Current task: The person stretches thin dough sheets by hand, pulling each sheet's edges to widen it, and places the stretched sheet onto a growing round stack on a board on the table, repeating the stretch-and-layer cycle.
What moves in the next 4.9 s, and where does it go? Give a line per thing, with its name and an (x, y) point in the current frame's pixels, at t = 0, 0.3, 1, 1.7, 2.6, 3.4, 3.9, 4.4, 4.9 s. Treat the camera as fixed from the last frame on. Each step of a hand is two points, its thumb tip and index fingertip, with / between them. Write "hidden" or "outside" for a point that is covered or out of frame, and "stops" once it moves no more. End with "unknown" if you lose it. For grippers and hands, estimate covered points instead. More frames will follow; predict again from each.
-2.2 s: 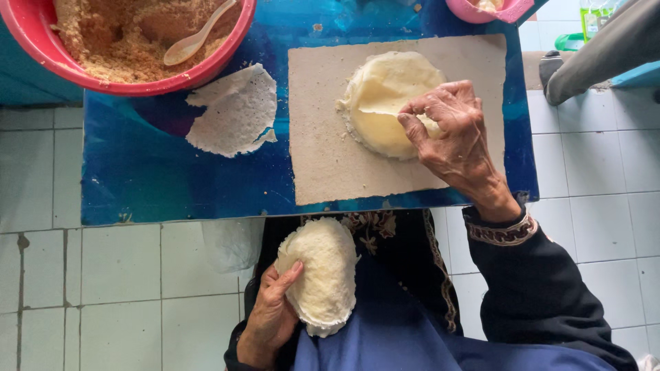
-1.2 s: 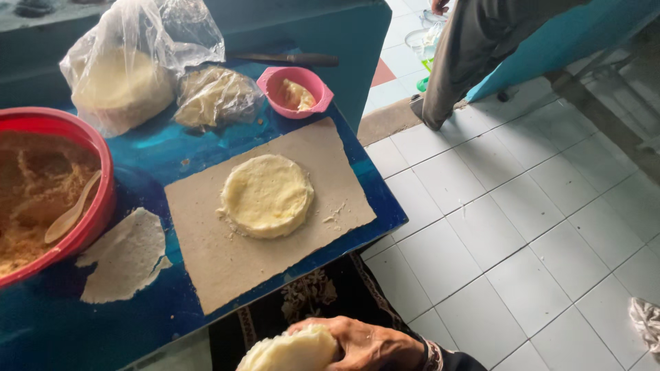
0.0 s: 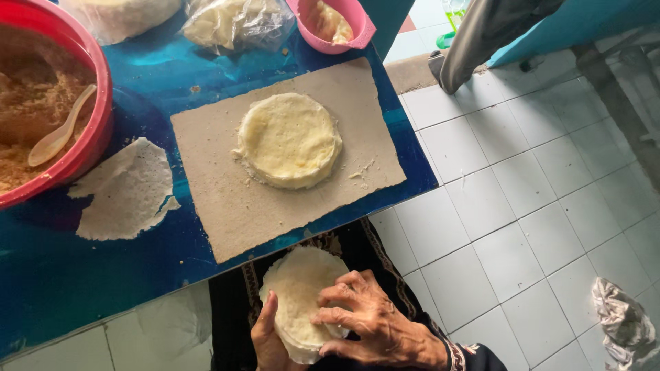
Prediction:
bunch of thin dough sheets: (304, 299) (310, 291) (336, 280) (342, 277) (338, 271) (336, 283) (329, 282) (323, 279) (315, 285)
left hand: (270, 293)/(301, 272) (284, 290)/(312, 274) (341, 295)/(344, 275) (332, 281)/(348, 266) (331, 286)/(358, 282) (306, 285)/(338, 267) (304, 285)/(331, 266) (304, 283)/(323, 271) (285, 287)/(307, 269)
right hand: (325, 355)/(315, 322) (330, 335)/(323, 317) (363, 281)/(357, 277) (365, 271)/(360, 266) (343, 304)/(343, 292) (362, 258)/(358, 255) (350, 264)/(348, 260) (341, 272)/(339, 264) (347, 265)/(341, 263)

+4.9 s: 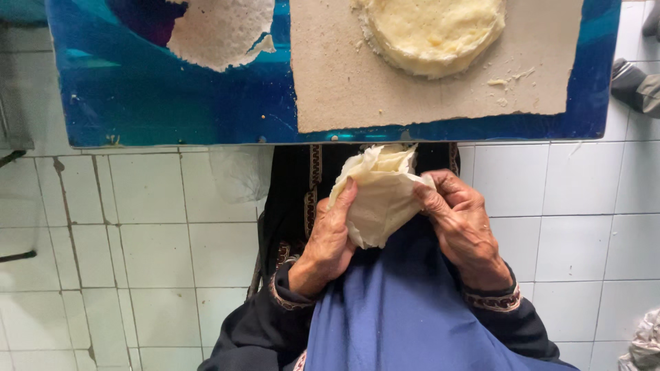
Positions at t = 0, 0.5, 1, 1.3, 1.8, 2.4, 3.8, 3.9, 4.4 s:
bunch of thin dough sheets: (379, 194) (380, 203) (374, 196) (374, 200) (346, 199) (310, 191) (304, 192) (304, 193) (297, 196)
thin round dough sheet: hidden hidden hidden hidden (449, 197) outside outside outside (435, 1)
left hand: (350, 183)/(376, 174) (351, 188)/(374, 180) (336, 184)/(366, 173) (328, 185)/(359, 172) (300, 181)/(341, 163) (250, 175)/(291, 156) (247, 175)/(286, 158) (246, 176)/(284, 159) (238, 179)/(277, 164)
right hand: (422, 187)/(415, 183) (418, 179)/(412, 170) (405, 204)/(403, 187) (422, 196)/(412, 178) (489, 188)/(473, 171) outside (422, 35)/(435, 21) (419, 41)/(433, 25) outside

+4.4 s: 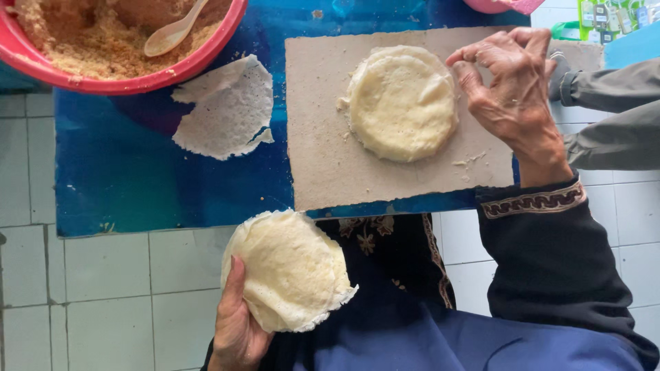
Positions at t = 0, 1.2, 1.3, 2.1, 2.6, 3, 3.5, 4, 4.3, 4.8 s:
bunch of thin dough sheets: (290, 270) (288, 269) (288, 269) (362, 265) (367, 277) (351, 284) (314, 281) (300, 276) (297, 276) (299, 266)
thin round dough sheet: hidden hidden hidden hidden (401, 262) (423, 220) (456, 91) (404, 99) stops
left hand: (232, 258)/(268, 238) (232, 261)/(266, 242) (232, 261)/(266, 242) (363, 308)/(365, 241) (363, 294)/(371, 252) (336, 309)/(345, 261) (296, 309)/(300, 257) (282, 302)/(284, 252) (280, 305)/(280, 250) (281, 302)/(279, 243)
right hand: (455, 73)/(453, 69) (427, 57)/(431, 54) (430, 59)/(434, 48) (390, 295)/(393, 281) (424, 244)/(414, 236) (474, 180)/(456, 176) (503, 37)/(487, 30) (449, 66)/(447, 63) (440, 82)/(444, 62) (448, 91)/(471, 48)

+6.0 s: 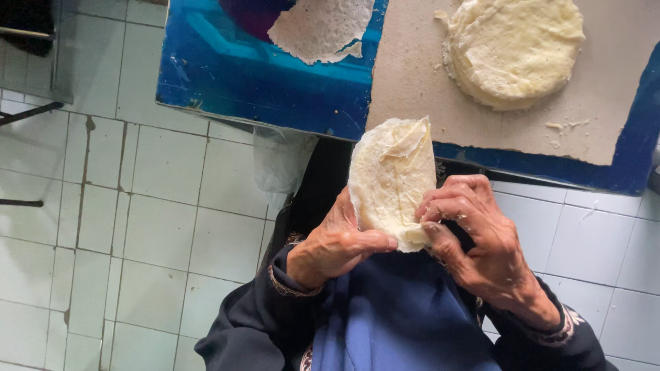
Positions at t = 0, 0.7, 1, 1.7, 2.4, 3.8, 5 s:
bunch of thin dough sheets: (393, 183) (400, 182) (403, 177) (405, 177) stops
left hand: (393, 245)/(404, 171) (396, 243)/(413, 176) (395, 240)/(414, 168) (396, 240)/(413, 163) (397, 242)/(410, 157) (398, 237)/(411, 156) (395, 198)/(421, 190)
right hand: (423, 229)/(427, 213) (416, 231)/(420, 216) (409, 243)/(407, 222) (410, 238)/(409, 220) (407, 229)/(411, 215) (404, 221)/(413, 206) (407, 212)/(420, 189)

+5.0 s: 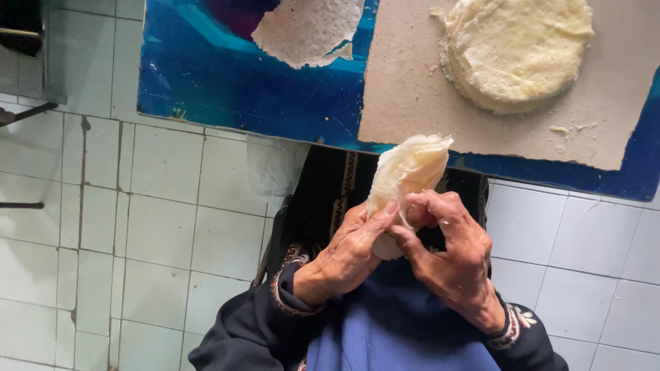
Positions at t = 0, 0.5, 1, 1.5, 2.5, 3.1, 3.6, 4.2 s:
bunch of thin dough sheets: (406, 185) (404, 192) (404, 188) (399, 197) (397, 201) (400, 202) (401, 203) (401, 216)
left hand: (390, 207)/(418, 197) (390, 202)/(414, 190) (386, 198)/(413, 195) (388, 194)/(410, 185) (370, 185)/(402, 178) (405, 212)/(406, 200) (408, 208)/(406, 197) (398, 198)/(400, 194)
right hand: (403, 222)/(416, 198) (426, 205)/(429, 194) (408, 207)/(416, 196) (435, 200)/(433, 192) (432, 201)/(433, 193) (417, 207)/(426, 193) (421, 209)/(428, 195) (422, 211)/(425, 202)

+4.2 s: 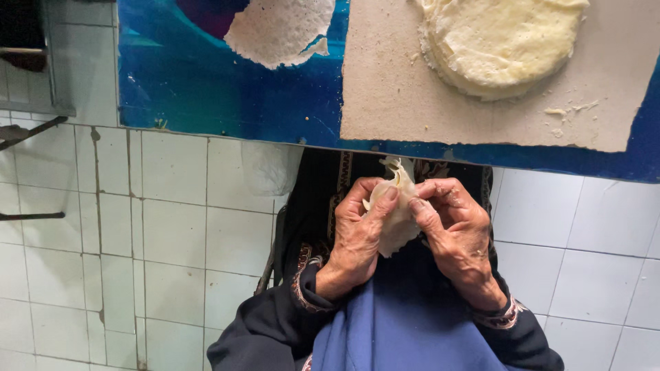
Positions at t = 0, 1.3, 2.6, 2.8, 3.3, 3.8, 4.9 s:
bunch of thin dough sheets: (395, 210) (383, 204) (375, 208) (374, 206) (370, 206) (360, 214) (362, 220)
left hand: (390, 192)/(393, 188) (367, 214)/(372, 201) (378, 210)/(368, 196) (372, 204)/(363, 193) (371, 211)/(361, 188) (361, 218)/(348, 191) (370, 214)/(362, 203)
right hand: (416, 204)/(419, 194) (379, 228)/(389, 218) (403, 203)/(397, 194) (397, 204)/(393, 192) (395, 213)/(396, 207) (378, 222)/(379, 202) (387, 218)/(382, 211)

